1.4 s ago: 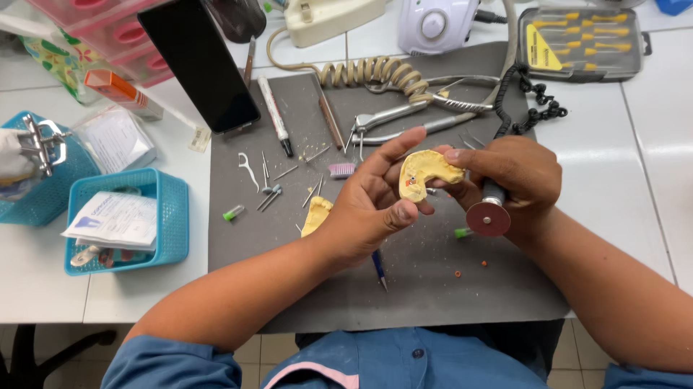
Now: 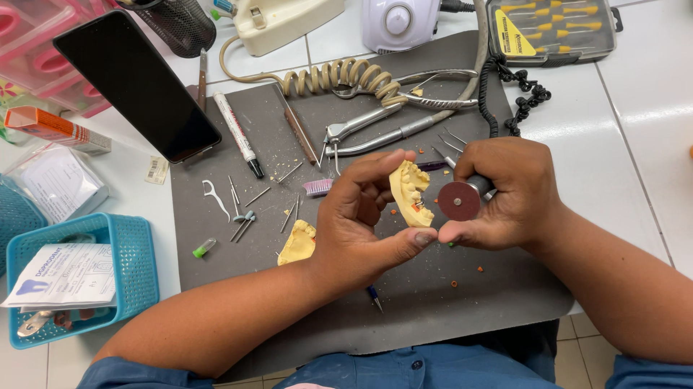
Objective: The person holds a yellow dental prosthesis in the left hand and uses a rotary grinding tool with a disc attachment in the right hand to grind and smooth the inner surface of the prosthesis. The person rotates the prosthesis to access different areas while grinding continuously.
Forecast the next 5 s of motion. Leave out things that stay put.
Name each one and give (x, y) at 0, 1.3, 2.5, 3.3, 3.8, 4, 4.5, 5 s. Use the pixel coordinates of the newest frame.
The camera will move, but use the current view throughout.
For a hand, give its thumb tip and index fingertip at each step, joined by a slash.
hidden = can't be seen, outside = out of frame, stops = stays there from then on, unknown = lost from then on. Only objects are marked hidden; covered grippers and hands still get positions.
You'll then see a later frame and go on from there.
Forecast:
yellow dental arch model: (408, 192) (415, 192) (414, 196) (417, 199) (416, 199) (416, 198) (419, 199) (423, 201)
left hand: (424, 240)/(398, 164) (414, 228)/(408, 171) (412, 230)/(408, 172) (417, 236)/(408, 180) (416, 239)/(407, 181) (416, 238)/(405, 179) (421, 239)/(407, 183) (421, 245)/(409, 184)
right hand: (437, 244)/(475, 188) (426, 223)/(468, 182) (422, 225)/(465, 183) (426, 215)/(469, 187) (425, 215)/(467, 190) (427, 213)/(467, 187) (431, 211)/(470, 188) (436, 216)/(472, 190)

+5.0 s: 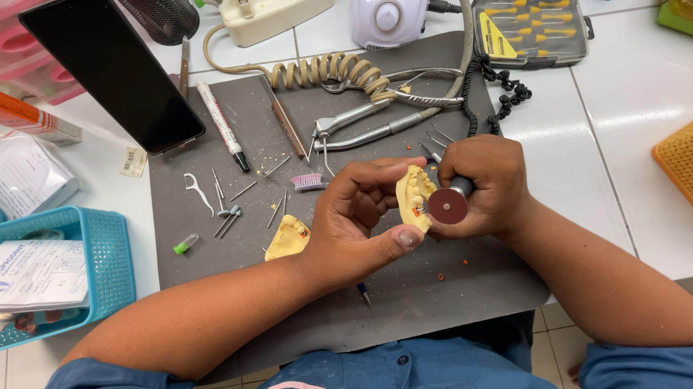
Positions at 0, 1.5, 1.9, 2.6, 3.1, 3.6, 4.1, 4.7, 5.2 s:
yellow dental arch model: (413, 196) (407, 192) (406, 192) (399, 187) (405, 192) (408, 195) stops
left hand: (411, 238)/(399, 179) (406, 230)/(396, 176) (404, 225)/(398, 171) (397, 220)/(387, 169) (406, 228)/(398, 169) (406, 231)/(400, 173) (406, 233)/(401, 172) (405, 236)/(399, 181) (408, 235)/(399, 182)
right hand: (422, 211)/(457, 186) (418, 209)/(453, 183) (413, 211)/(453, 183) (411, 219)/(457, 182) stops

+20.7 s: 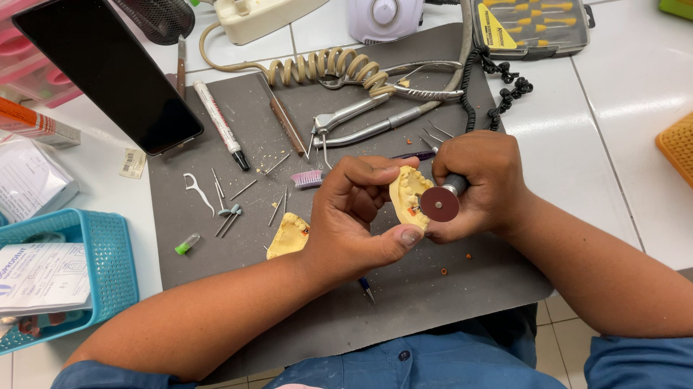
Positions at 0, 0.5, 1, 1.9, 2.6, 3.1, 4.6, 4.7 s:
yellow dental arch model: (405, 197) (406, 197) (407, 196) (384, 175) (395, 174) (396, 181) (389, 179) (389, 179)
rotary grinding handpiece with red disc: (452, 189) (451, 189) (452, 189) (472, 202) (485, 195) (481, 176) (459, 166) (458, 166)
left hand: (412, 237)/(390, 188) (413, 240)/(393, 187) (414, 238)/(393, 187) (405, 203)/(362, 163) (399, 195)/(366, 160) (401, 208)/(369, 171) (396, 205)/(367, 170) (396, 203)/(368, 171)
right hand: (416, 218)/(454, 183) (416, 219)/(453, 183) (417, 219)/(454, 183) (417, 202)/(430, 176) (427, 196)/(430, 159) (425, 207)/(459, 171) (416, 204)/(458, 172) (416, 204)/(459, 173)

